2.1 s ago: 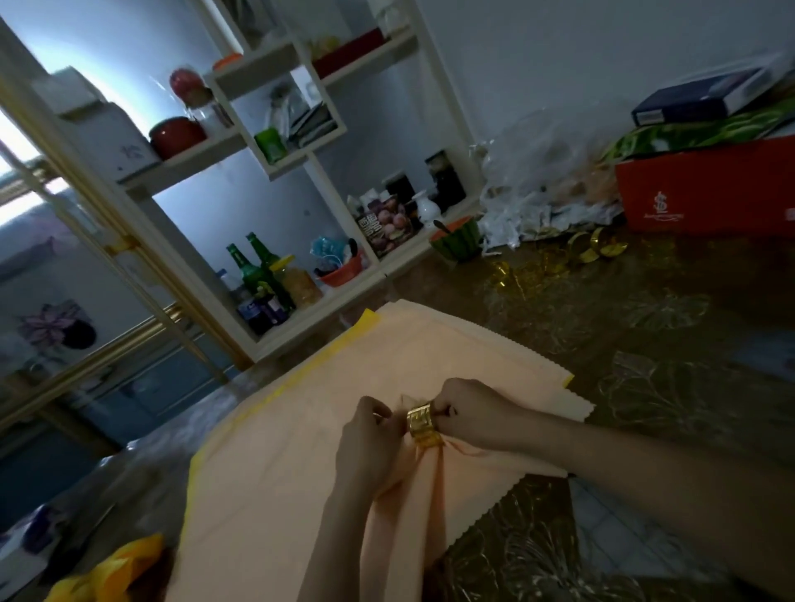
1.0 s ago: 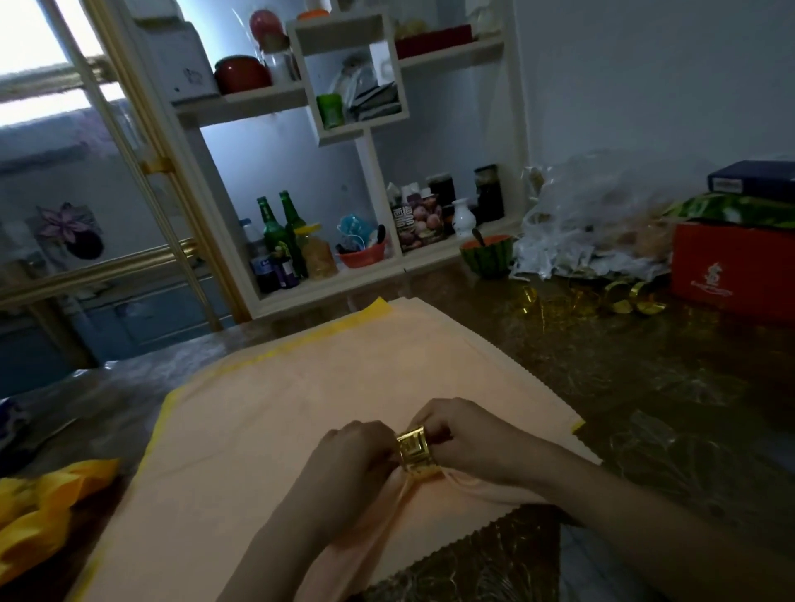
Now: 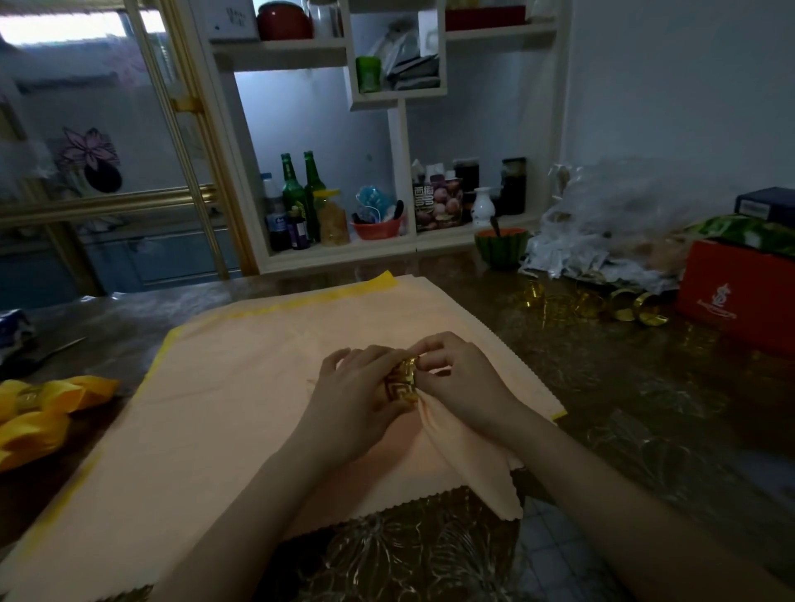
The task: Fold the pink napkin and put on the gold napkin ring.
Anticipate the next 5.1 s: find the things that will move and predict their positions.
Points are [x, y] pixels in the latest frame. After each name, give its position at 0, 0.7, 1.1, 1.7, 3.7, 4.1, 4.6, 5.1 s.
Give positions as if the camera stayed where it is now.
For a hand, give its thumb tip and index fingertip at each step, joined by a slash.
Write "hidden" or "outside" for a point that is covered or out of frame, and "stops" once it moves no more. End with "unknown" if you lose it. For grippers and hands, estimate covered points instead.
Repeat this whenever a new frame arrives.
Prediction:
pink cloth napkin: [445, 432] [433, 397] [398, 389] [401, 395] [387, 396] [373, 390] [359, 383] [370, 392]
gold napkin ring: [401, 381] [388, 361] [391, 330] [397, 352] [382, 356] [364, 348] [347, 339] [364, 347]
left hand: [415, 391]/[415, 340] [398, 381]/[367, 316] [390, 338]/[402, 339] [406, 361]/[392, 341] [376, 345]/[388, 349] [362, 341]/[380, 336] [348, 333]/[357, 329] [352, 324]/[356, 339]
right hand: [405, 367]/[400, 366] [414, 346]/[415, 354] [410, 337]/[406, 334] [417, 342]/[409, 342] unknown

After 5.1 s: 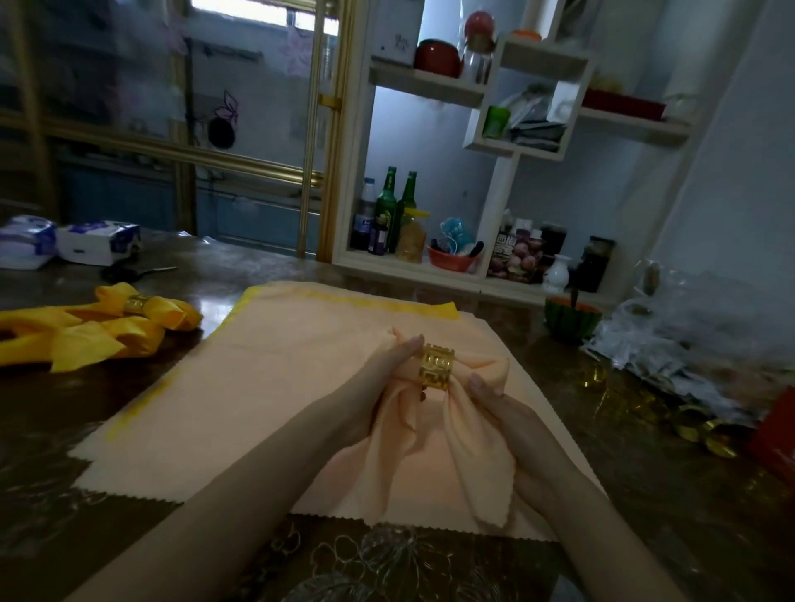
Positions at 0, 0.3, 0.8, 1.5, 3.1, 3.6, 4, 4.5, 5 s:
pink cloth napkin: [441, 410] [363, 389] outside [69, 375] [54, 378] stops
gold napkin ring: [436, 366] [354, 342] outside [42, 351] stops
pink cloth napkin: [317, 379] [317, 379] [317, 379] [317, 379] hidden [380, 400] [384, 407] [391, 402] [390, 399]
left hand: [435, 342]/[431, 356] [367, 322]/[354, 327] outside [55, 389]/outside unknown
right hand: [462, 378]/[451, 389] [364, 366]/[370, 368] [70, 428]/[49, 418] [96, 424]/[77, 418] [635, 429]/[633, 421] [475, 473]/[472, 476] [432, 436]/[434, 407] [430, 427]/[436, 395] [406, 442]/[408, 406]

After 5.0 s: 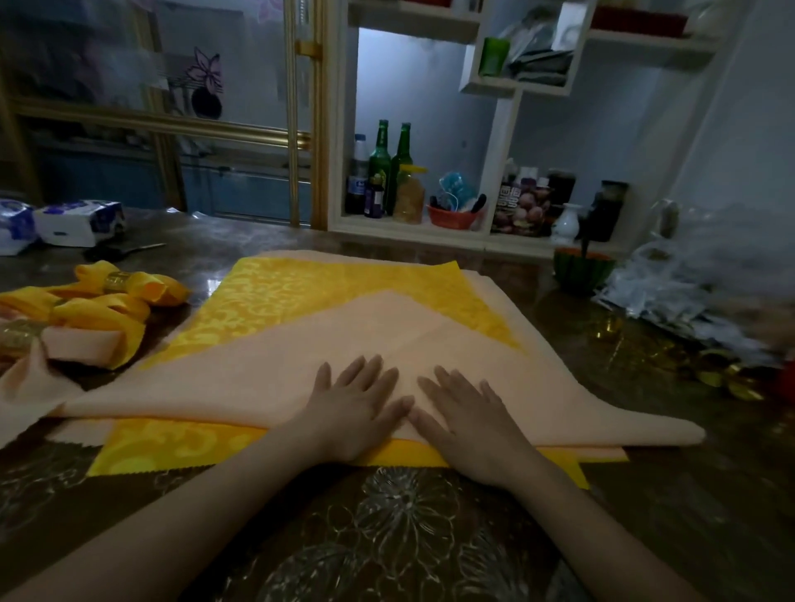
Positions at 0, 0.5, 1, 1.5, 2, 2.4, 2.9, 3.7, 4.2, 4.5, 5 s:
pink cloth napkin: [397, 366] [401, 366] [367, 377] [376, 381] [377, 374] [383, 392] [397, 391] [392, 391] stops
left hand: [405, 400]/[397, 361] [417, 403]/[401, 361] [334, 336]/[328, 328] [381, 295]/[361, 292] [379, 267]/[380, 273] [369, 320]/[375, 315] [386, 320]/[384, 295] [390, 317]/[394, 305] [390, 325]/[393, 318] stops
right hand: [409, 408]/[412, 370] [534, 411]/[540, 374] [375, 358]/[371, 334] [375, 368]/[365, 371] [395, 346]/[384, 331] [438, 343]/[425, 330] [439, 350]/[426, 342] [433, 352]/[422, 348] stops

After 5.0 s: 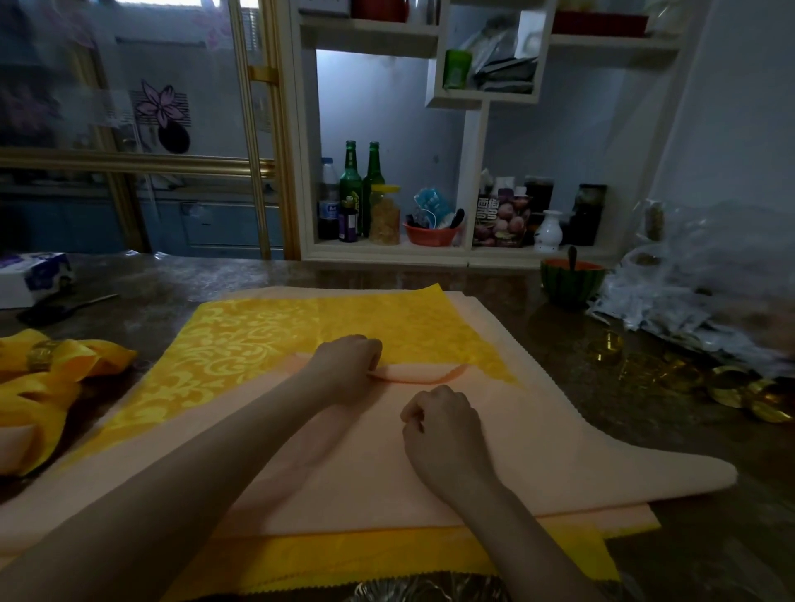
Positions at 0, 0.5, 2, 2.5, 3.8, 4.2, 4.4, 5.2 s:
pink cloth napkin: [373, 453] [370, 455] [382, 457] [380, 460] [358, 465] [359, 461] [364, 451] [389, 460]
left hand: [365, 366]/[373, 362] [370, 368]/[374, 362] [393, 375]/[403, 365] [373, 394]/[381, 383] [302, 443]/[301, 437] [305, 427]/[317, 404] [314, 423]/[318, 411] [352, 462]/[360, 429]
right hand: [412, 407]/[399, 402] [410, 410]/[398, 402] [439, 393]/[426, 360] [419, 393]/[414, 399] [439, 429]/[429, 436] [440, 431]/[428, 416] [444, 420]/[430, 415] [445, 442]/[432, 436]

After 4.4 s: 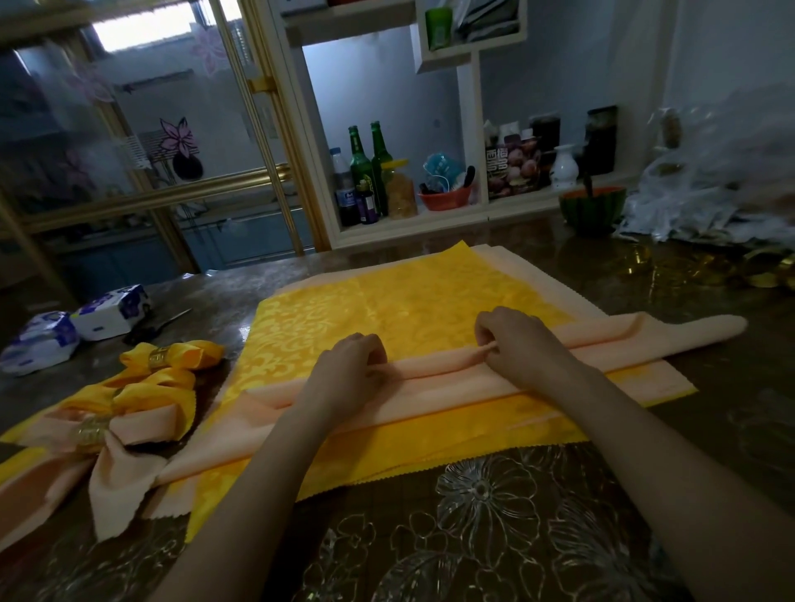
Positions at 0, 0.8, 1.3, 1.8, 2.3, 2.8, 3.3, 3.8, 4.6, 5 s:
pink cloth napkin: [429, 382] [451, 384] [465, 395] [467, 400] [501, 389] [507, 395] [452, 471] [450, 447] [439, 413] [440, 394]
left hand: [382, 367]/[384, 359] [421, 389]/[421, 366] [446, 392]/[455, 374] [465, 377]/[456, 368] [465, 386]/[487, 386] [477, 399]/[490, 416] [498, 391]/[475, 419] [477, 424]/[464, 392] [362, 410]/[346, 398] [367, 376]/[341, 379]
right hand: [491, 345]/[478, 342] [495, 361]/[483, 358] [468, 366]/[487, 372] [461, 379]/[462, 350] [626, 342]/[622, 323] [594, 379]/[579, 366] [431, 493]/[459, 495] [457, 402]/[449, 383] [461, 403]/[461, 398] [469, 380]/[453, 369]

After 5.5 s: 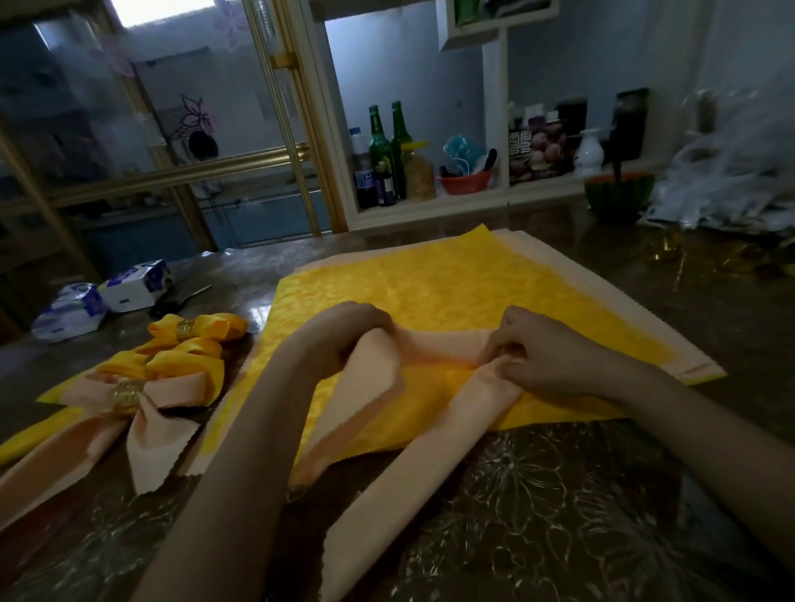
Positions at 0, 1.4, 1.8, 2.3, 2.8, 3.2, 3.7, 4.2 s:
pink cloth napkin: [441, 360] [483, 403] [494, 366] [489, 354] [484, 360] [473, 350] [472, 365] [494, 367]
gold napkin ring: hidden hidden hidden hidden [672, 245] [672, 245] [645, 243] [586, 279]
left hand: [393, 330]/[396, 340] [471, 390]/[428, 413] [490, 377]/[478, 384] [476, 366]/[485, 360] [496, 341]/[486, 325] [481, 344]/[478, 320] [466, 363]/[407, 309] [543, 399]/[529, 350]
right hand: [491, 360]/[471, 357] [497, 399]/[514, 385] [500, 349]/[513, 345] [521, 370]/[536, 368] [662, 277]/[666, 265] [660, 280]/[674, 254] [650, 250]/[658, 224] [637, 273]/[582, 254]

